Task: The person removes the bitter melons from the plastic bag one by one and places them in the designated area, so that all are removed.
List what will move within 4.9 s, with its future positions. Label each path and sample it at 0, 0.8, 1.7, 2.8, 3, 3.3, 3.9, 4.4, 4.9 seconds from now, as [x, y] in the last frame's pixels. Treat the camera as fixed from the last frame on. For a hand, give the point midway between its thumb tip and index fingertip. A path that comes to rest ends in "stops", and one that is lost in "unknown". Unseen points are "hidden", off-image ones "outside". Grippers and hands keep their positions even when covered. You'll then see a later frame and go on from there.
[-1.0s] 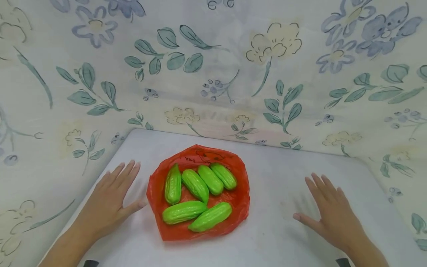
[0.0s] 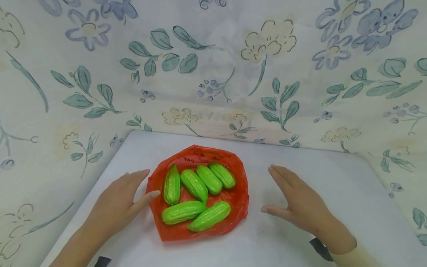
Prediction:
green bitter melon: [211, 217] [211, 217] [209, 217] [210, 214] [210, 213] [210, 213] [213, 209] [223, 201] [241, 191]
left hand: [146, 181] [149, 188] stops
right hand: [253, 188] [215, 198] [207, 210] [209, 210] [210, 209] [210, 208] [214, 207] [224, 201] [239, 194]

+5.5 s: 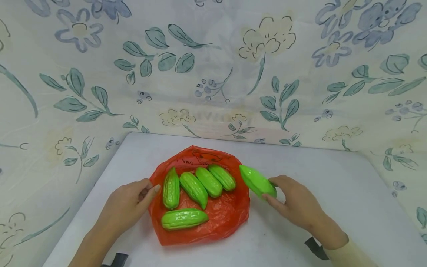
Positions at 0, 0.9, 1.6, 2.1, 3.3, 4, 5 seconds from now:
green bitter melon: [258, 182] [267, 178] [264, 181] stops
right hand: [254, 189] [260, 183] [256, 186] [257, 185] [255, 176] [232, 183] [187, 209]

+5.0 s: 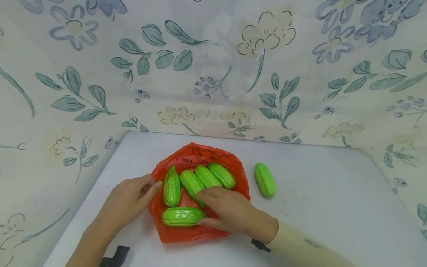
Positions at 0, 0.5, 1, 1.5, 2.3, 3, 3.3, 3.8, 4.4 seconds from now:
green bitter melon: [183, 217] [184, 217] [183, 217] [185, 217] [189, 215] [195, 209] [202, 203] [219, 192] [253, 173]
right hand: [187, 209] [186, 215] [188, 218] [189, 218] [193, 216] [200, 211] [206, 208] [222, 199] [253, 184]

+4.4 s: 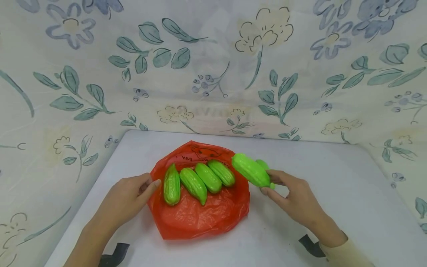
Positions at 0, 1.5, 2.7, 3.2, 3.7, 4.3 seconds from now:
green bitter melon: [252, 171] [283, 166] [279, 175] stops
right hand: [252, 181] [278, 174] [273, 183] stops

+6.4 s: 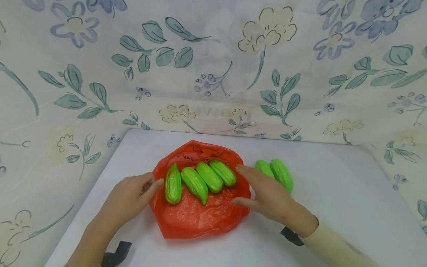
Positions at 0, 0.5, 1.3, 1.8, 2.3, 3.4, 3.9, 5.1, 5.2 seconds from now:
right hand: [223, 184] [213, 184] [217, 185] [218, 183] [219, 181] [219, 179] [220, 179] [220, 184] [220, 185]

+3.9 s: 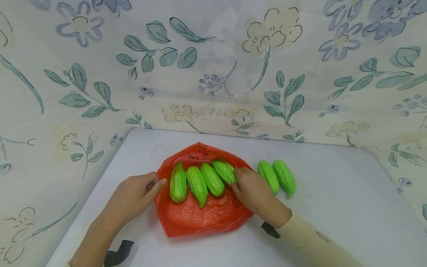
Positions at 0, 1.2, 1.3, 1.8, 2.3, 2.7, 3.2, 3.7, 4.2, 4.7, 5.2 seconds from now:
green bitter melon: [225, 173] [226, 178] [226, 179] [229, 182] [236, 182] [241, 183] [254, 182] [270, 177] [286, 173] [301, 169] [301, 174]
right hand: [222, 180] [223, 184] [223, 185] [226, 189] [233, 190] [240, 192] [252, 192] [268, 187] [283, 182] [296, 179] [296, 181]

